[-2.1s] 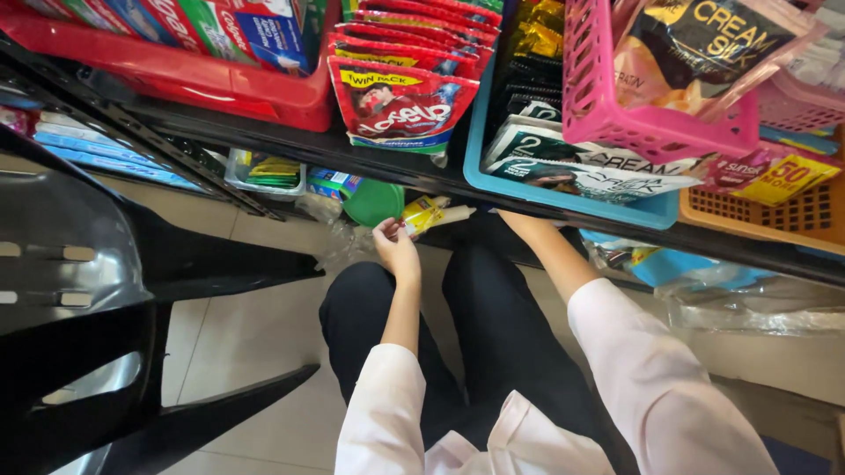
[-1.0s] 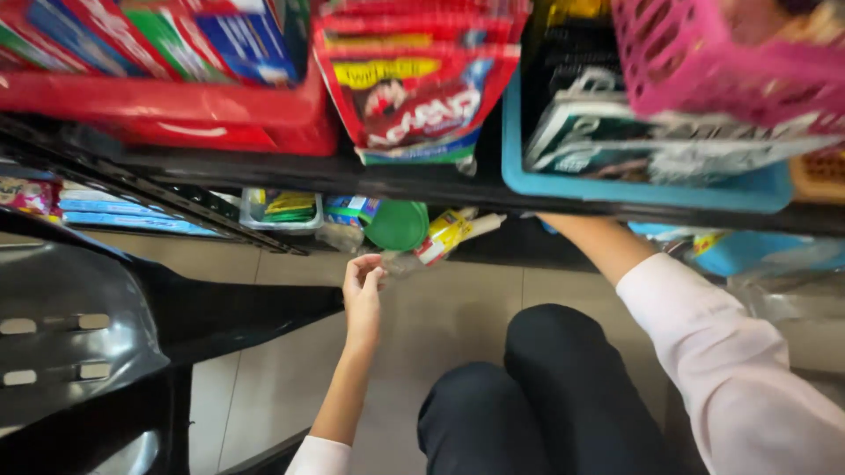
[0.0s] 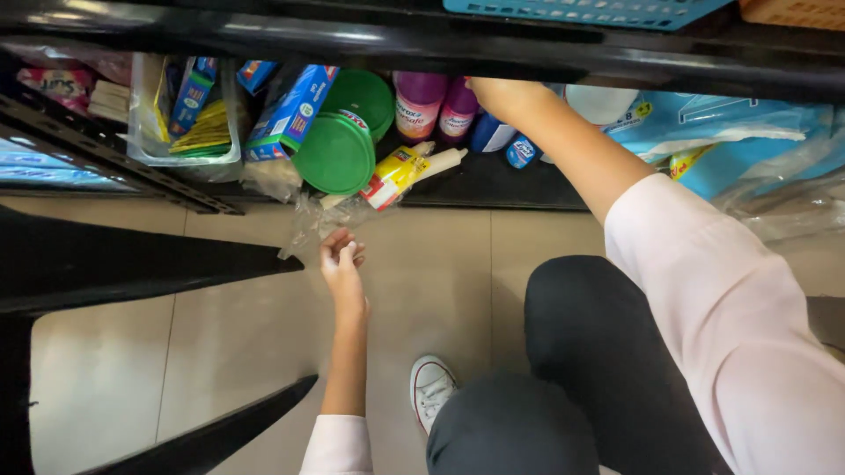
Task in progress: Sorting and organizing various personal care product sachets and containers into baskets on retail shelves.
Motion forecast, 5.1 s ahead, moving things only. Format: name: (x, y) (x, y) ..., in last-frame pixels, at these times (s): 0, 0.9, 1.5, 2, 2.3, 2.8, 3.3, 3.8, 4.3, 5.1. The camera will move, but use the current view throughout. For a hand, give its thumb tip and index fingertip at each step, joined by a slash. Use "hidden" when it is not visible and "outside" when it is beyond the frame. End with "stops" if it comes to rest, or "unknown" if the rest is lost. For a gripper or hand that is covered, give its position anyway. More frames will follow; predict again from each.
green round dishwashing paste tub: (333, 153) (333, 153) (333, 153) (333, 153) (333, 153) (333, 153) (333, 153) (333, 153) (333, 153) (304, 156)
blue Lysol bottle with red cap: (491, 132) (491, 132) (469, 99) (468, 106) (463, 109) (456, 88) stops
small blue bottle: (523, 150) (523, 150) (523, 150) (523, 150) (523, 150) (523, 150) (492, 120) (493, 122) (493, 122) (482, 92)
left hand: (351, 246)/(343, 232) (362, 246)/(359, 236) (368, 243)/(365, 233) (373, 247)/(371, 236) (377, 251)/(375, 242) (376, 252)/(375, 244) (375, 255)/(373, 245) (374, 256)/(372, 247) (370, 260)/(367, 251) (336, 257)/(315, 255)
right hand: (465, 81)/(466, 69) (417, 48)/(424, 43) (481, 57)/(487, 50) (473, 81)/(474, 64) (472, 86)/(477, 75) (487, 82)/(489, 59) (504, 119)/(506, 102) (512, 110)/(509, 93) (516, 114)/(509, 96) (344, 162)/(360, 142)

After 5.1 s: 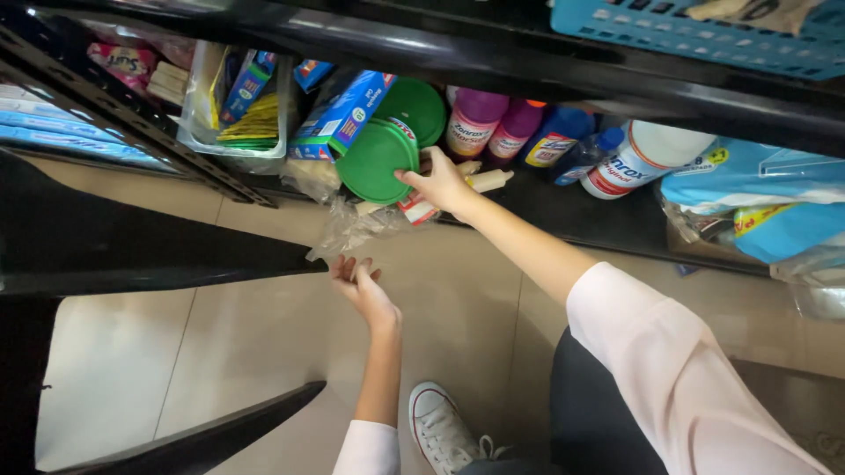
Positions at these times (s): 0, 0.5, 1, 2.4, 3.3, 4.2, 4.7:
green round dishwashing paste tub: (378, 161) (413, 117) (363, 93) stops
large blue Baygon mosquito coil box: (343, 113) (343, 113) (343, 113) (307, 166) (312, 210) (325, 213) (294, 189)
blue carton box: (312, 74) (312, 74) (312, 74) (312, 74) (303, 73) (276, 54) (252, 36)
left hand: (364, 263)/(343, 257) (346, 260)/(329, 254) (327, 198)/(299, 176) (341, 215)/(327, 187) (336, 242)/(277, 245) (343, 243)/(319, 239) (344, 229)/(306, 215)
right hand: (397, 173)/(413, 157) (440, 133)/(432, 139) (410, 151)/(417, 144) (320, 150)/(311, 130) (304, 49)/(295, 24) (313, 97)/(309, 59) (301, 277)/(308, 174)

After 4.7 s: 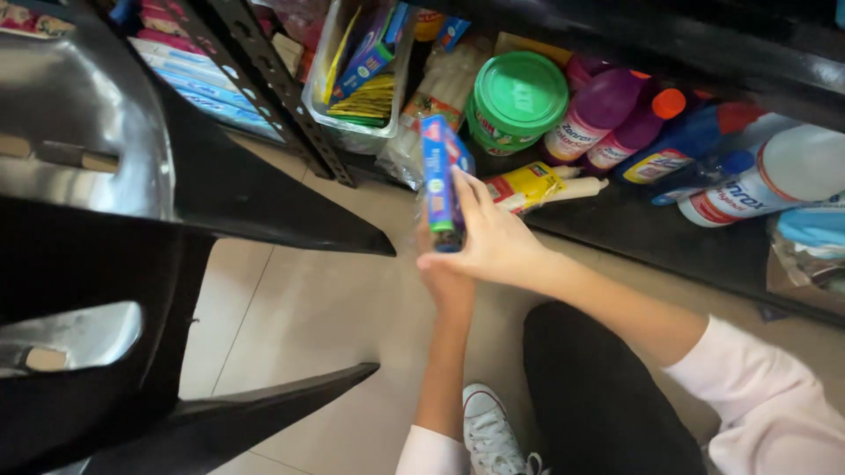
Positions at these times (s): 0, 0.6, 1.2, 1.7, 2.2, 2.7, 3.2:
large blue Baygon mosquito coil box: (445, 178) (502, 119) (496, 61) hidden hidden hidden hidden
blue Baygon mosquito coil box: (371, 55) (371, 55) (371, 55) (371, 55) (371, 55) (355, 67) (466, 62)
left hand: (462, 227)/(431, 205) (487, 237)/(454, 204) (457, 237)/(438, 213) (444, 233)/(430, 216) (444, 229)/(435, 212) (442, 234)/(436, 219) (465, 210)/(444, 183)
right hand: (425, 262)/(453, 168) (528, 91)/(521, 86) (542, 38)/(543, 24) (489, 15)/outside (394, 73)/(368, 19) (397, 51)/(378, 47) (536, 50)/(522, 33)

